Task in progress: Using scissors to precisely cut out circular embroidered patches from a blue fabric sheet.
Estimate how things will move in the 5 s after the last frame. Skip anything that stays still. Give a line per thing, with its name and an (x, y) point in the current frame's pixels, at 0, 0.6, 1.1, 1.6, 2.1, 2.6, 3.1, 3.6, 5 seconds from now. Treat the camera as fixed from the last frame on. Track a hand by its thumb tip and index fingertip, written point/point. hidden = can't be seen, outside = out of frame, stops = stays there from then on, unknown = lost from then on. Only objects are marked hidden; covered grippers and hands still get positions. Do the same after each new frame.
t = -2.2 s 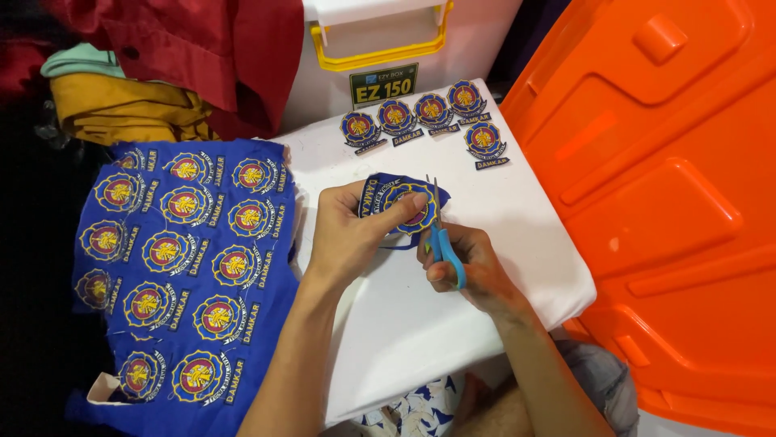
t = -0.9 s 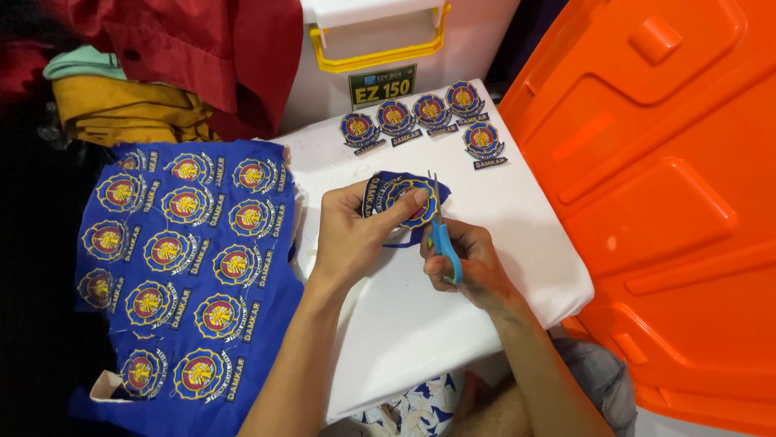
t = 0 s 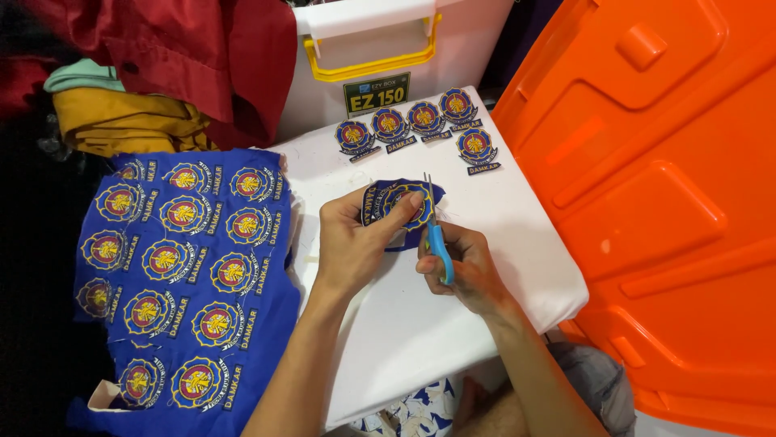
blue-handled scissors: (435, 235) (433, 238) (430, 238) (429, 240) (427, 243) (423, 243) (422, 246) (431, 230) (426, 234)
blue fabric piece with one embroidered patch: (403, 208) (400, 210) (393, 208) (389, 210) (383, 210) (378, 212) (374, 216) (389, 196) (385, 198)
left hand: (418, 198)/(408, 213) (415, 203)/(405, 211) (411, 203)/(402, 206) (408, 205)/(400, 205) (404, 208)/(394, 209) (396, 213)/(389, 209) (391, 222)/(385, 214) (408, 200)/(401, 201) (402, 205)/(395, 205)
right hand: (416, 258)/(430, 261) (415, 264)/(429, 261) (412, 264)/(430, 264) (412, 269)/(429, 264) (409, 275)/(427, 265) (405, 278)/(432, 268) (404, 285)/(430, 272) (407, 259)/(430, 261) (404, 266)/(421, 265)

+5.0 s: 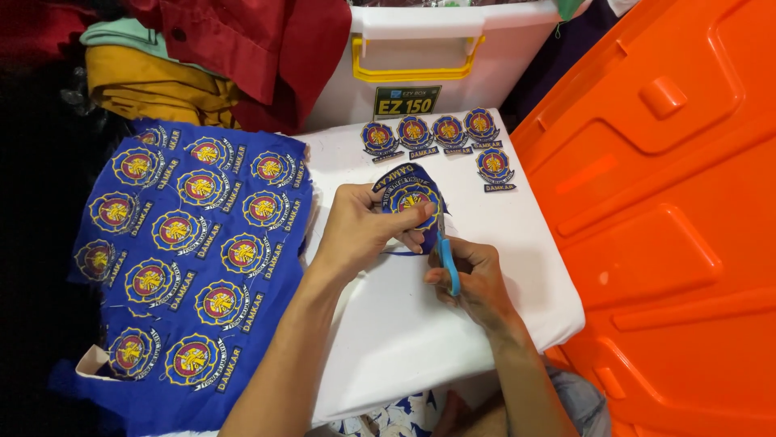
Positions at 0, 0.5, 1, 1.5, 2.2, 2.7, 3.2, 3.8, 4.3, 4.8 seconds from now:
left hand: (430, 212)/(419, 211) (430, 215)/(420, 213) (430, 217)/(421, 216) (432, 217)/(424, 216) (440, 209)/(428, 213) (444, 215)/(431, 217) (445, 212)/(433, 216) stops

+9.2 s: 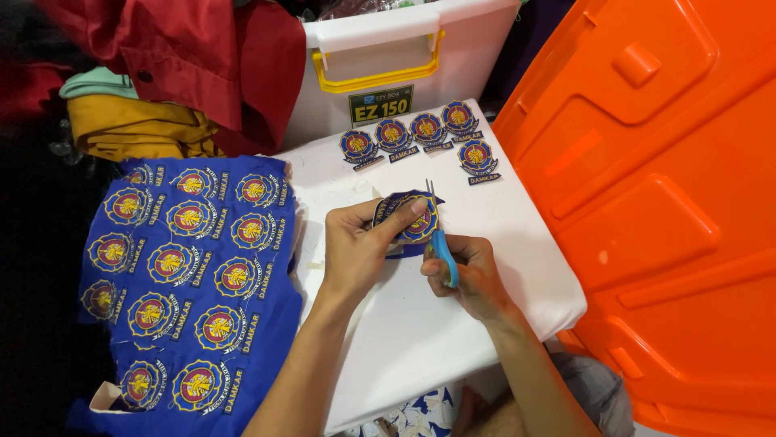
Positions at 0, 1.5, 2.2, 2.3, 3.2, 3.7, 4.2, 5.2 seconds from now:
blue-handled scissors: (439, 235) (426, 246) stops
blue fabric piece with one embroidered patch: (407, 216) (374, 192) (391, 196) (390, 196) (389, 197) stops
left hand: (421, 206)/(414, 213) (394, 200)/(383, 186) (394, 217)/(379, 180) (396, 218)/(382, 178) (397, 216)/(382, 175) (395, 218)/(379, 179) (393, 218)/(378, 180) (403, 213)/(387, 185)
right hand: (421, 260)/(440, 271) (409, 284)/(426, 279) (412, 285)/(420, 277) (412, 282)/(420, 276) (407, 280)/(420, 278) (405, 277)/(422, 277) (404, 279)/(425, 281) (408, 277)/(430, 281)

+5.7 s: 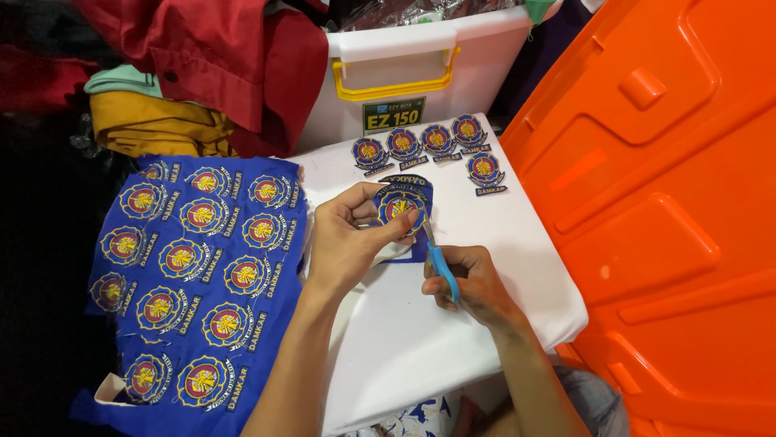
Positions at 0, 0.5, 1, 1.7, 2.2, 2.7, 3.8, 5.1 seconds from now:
blue-handled scissors: (435, 251) (436, 249) (434, 250) (437, 248) (438, 246) (440, 244) (446, 241) (447, 241)
left hand: (421, 217)/(404, 198) (421, 217)/(404, 201) (418, 219)/(402, 200) (422, 215)/(404, 201) (422, 213)/(405, 201) (425, 210)/(408, 199) (436, 210)/(426, 200) (434, 213)/(423, 202)
right hand: (420, 284)/(435, 283) (421, 280)/(438, 284) (418, 281)/(439, 286) (422, 279)/(442, 284) (422, 276)/(442, 284) (425, 271)/(444, 281) (429, 265)/(446, 278) (427, 265)/(447, 277)

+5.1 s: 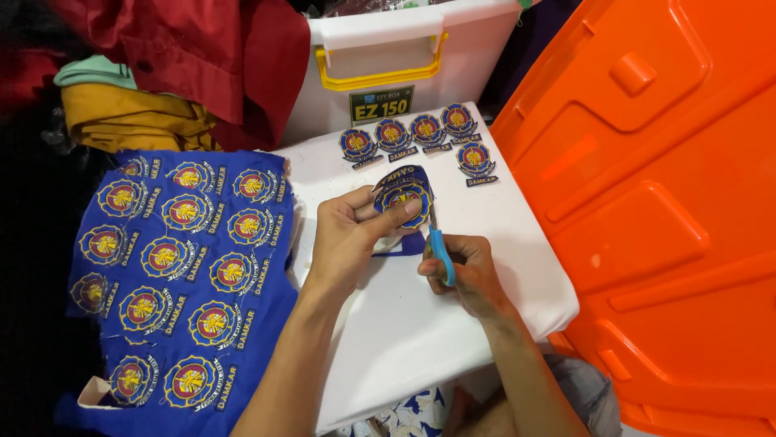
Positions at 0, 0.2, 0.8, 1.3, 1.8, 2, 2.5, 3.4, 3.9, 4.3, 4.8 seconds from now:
blue fabric piece with one embroidered patch: (404, 199) (402, 201) (398, 203) (390, 207) (391, 206) (389, 209) (385, 211) (390, 206) (403, 203) (408, 200) (399, 204)
left hand: (423, 207)/(411, 196) (422, 209)/(411, 198) (416, 209)/(405, 198) (404, 217)/(396, 205) (408, 208)/(403, 199) (403, 209)/(398, 200) (394, 215)/(389, 204) (393, 192)/(391, 208) (340, 173)/(336, 173) (364, 216)/(319, 108) (422, 210)/(413, 214)
right hand: (417, 260)/(438, 271) (416, 262)/(438, 273) (413, 264)/(436, 273) (411, 271)/(438, 277) (410, 272)/(437, 279) (409, 276)/(436, 282) (408, 277)/(436, 281) (411, 277)/(439, 280) (415, 270)/(437, 277) (419, 270)/(437, 275) (412, 268)/(433, 275)

